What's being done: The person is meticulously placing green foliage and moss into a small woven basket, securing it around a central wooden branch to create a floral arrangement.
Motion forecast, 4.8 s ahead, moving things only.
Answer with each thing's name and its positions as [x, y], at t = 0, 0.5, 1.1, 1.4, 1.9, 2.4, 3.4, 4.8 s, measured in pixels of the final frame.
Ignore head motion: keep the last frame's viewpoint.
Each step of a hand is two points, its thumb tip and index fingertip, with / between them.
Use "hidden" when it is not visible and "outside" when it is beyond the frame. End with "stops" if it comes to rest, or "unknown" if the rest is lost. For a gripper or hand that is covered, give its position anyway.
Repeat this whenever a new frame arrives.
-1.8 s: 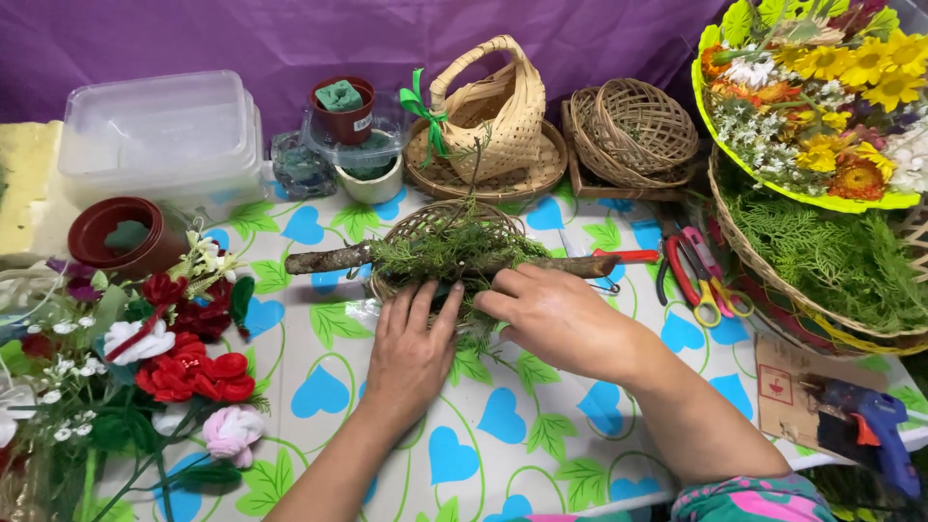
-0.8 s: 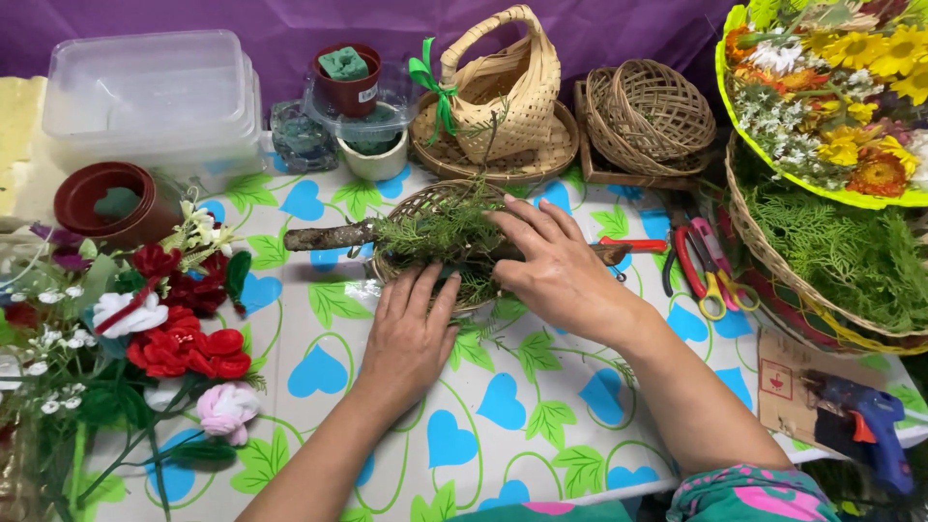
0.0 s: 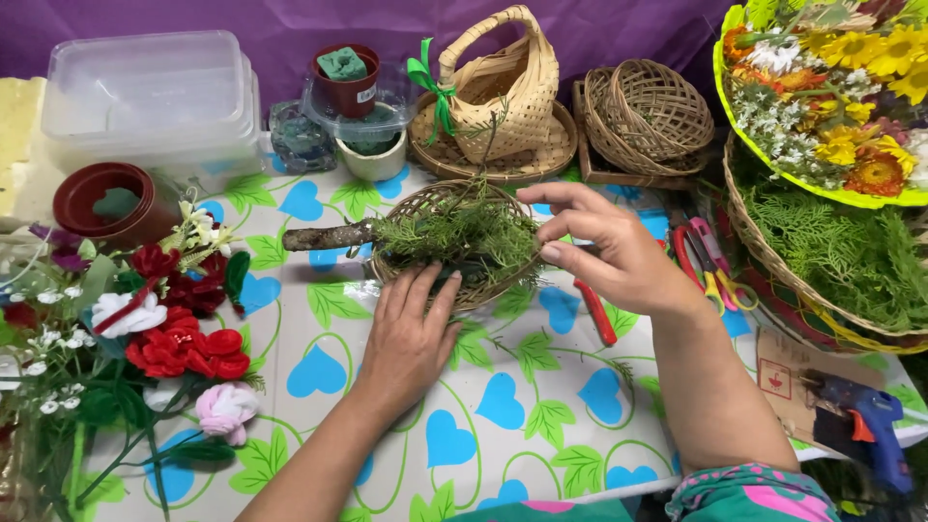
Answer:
small green cypress sprig: [505, 244] [477, 286] [466, 300] [510, 237] [588, 166] [500, 236] [494, 247] [512, 245]
left hand: [458, 322]/[458, 276] [459, 341]/[466, 313] [480, 342]/[464, 333] [469, 329]/[462, 293] stops
right hand: [542, 248]/[538, 250] [512, 289]/[503, 286] [495, 303]/[493, 298] [547, 241]/[542, 240] [619, 184]/[612, 181] [518, 240]/[522, 235] [500, 252]/[518, 252] [530, 239]/[537, 226]

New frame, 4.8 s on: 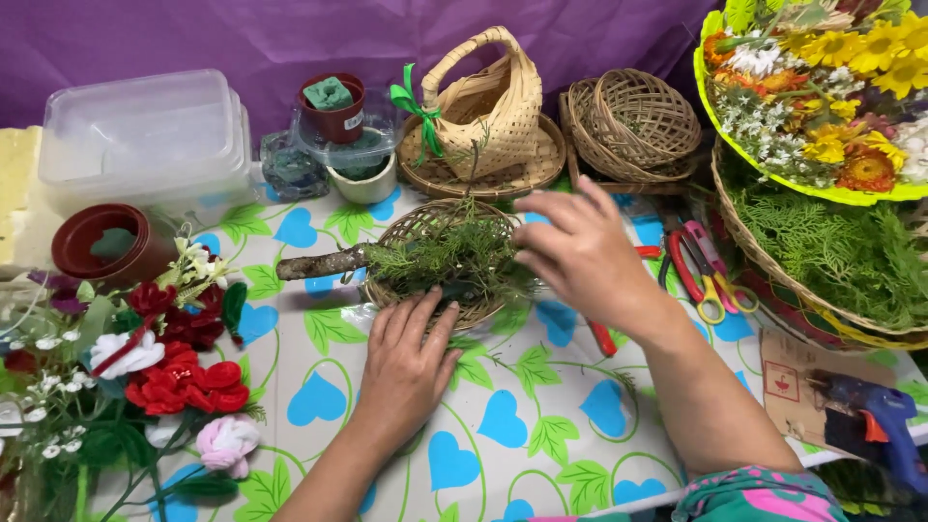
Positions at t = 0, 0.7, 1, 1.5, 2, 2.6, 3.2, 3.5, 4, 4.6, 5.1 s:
red-handled pruning shears: [596, 328] [596, 328] [562, 306] [618, 268] [662, 242] [661, 252] stops
artificial sprig with small cream flowers: [188, 270] [188, 270] [188, 270] [188, 270] [188, 270] [188, 270] [183, 277] [181, 275] [189, 281] [200, 281] [186, 292]
left hand: [456, 348]/[454, 307] [445, 336]/[450, 312] [447, 334]/[448, 306] [431, 326]/[431, 297] [381, 310]/[368, 280] [177, 324]/[137, 289] [143, 303]/[115, 304] [159, 293]/[146, 281] [193, 326]/[151, 298] [202, 290]/[175, 271] [442, 352]/[431, 330]
right hand: [518, 255]/[524, 242] [605, 274]/[597, 239] [562, 310]/[569, 254] [611, 280]/[637, 231] [607, 278]/[608, 245] [578, 292]/[575, 259] [579, 294]/[578, 260] [579, 294]/[576, 259] [578, 295]/[577, 263] [545, 309]/[539, 267] [543, 312]/[534, 270]

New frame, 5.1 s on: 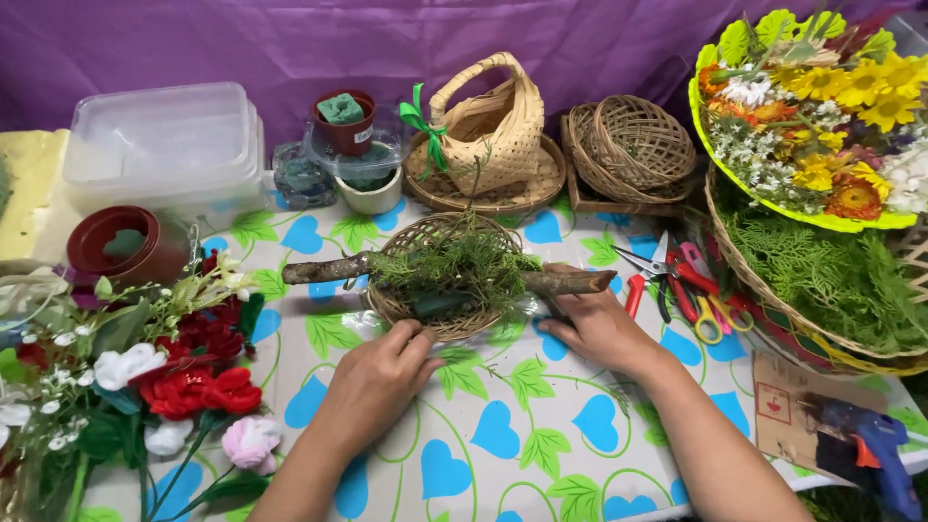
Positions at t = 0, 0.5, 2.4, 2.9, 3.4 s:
left hand: [438, 361]/[428, 339] [423, 364]/[439, 344] [442, 366]/[446, 344] [426, 361]/[439, 343] [438, 339]/[439, 334]
right hand: [538, 325]/[531, 285] [541, 324]/[537, 292] [827, 424]/[815, 388] unknown

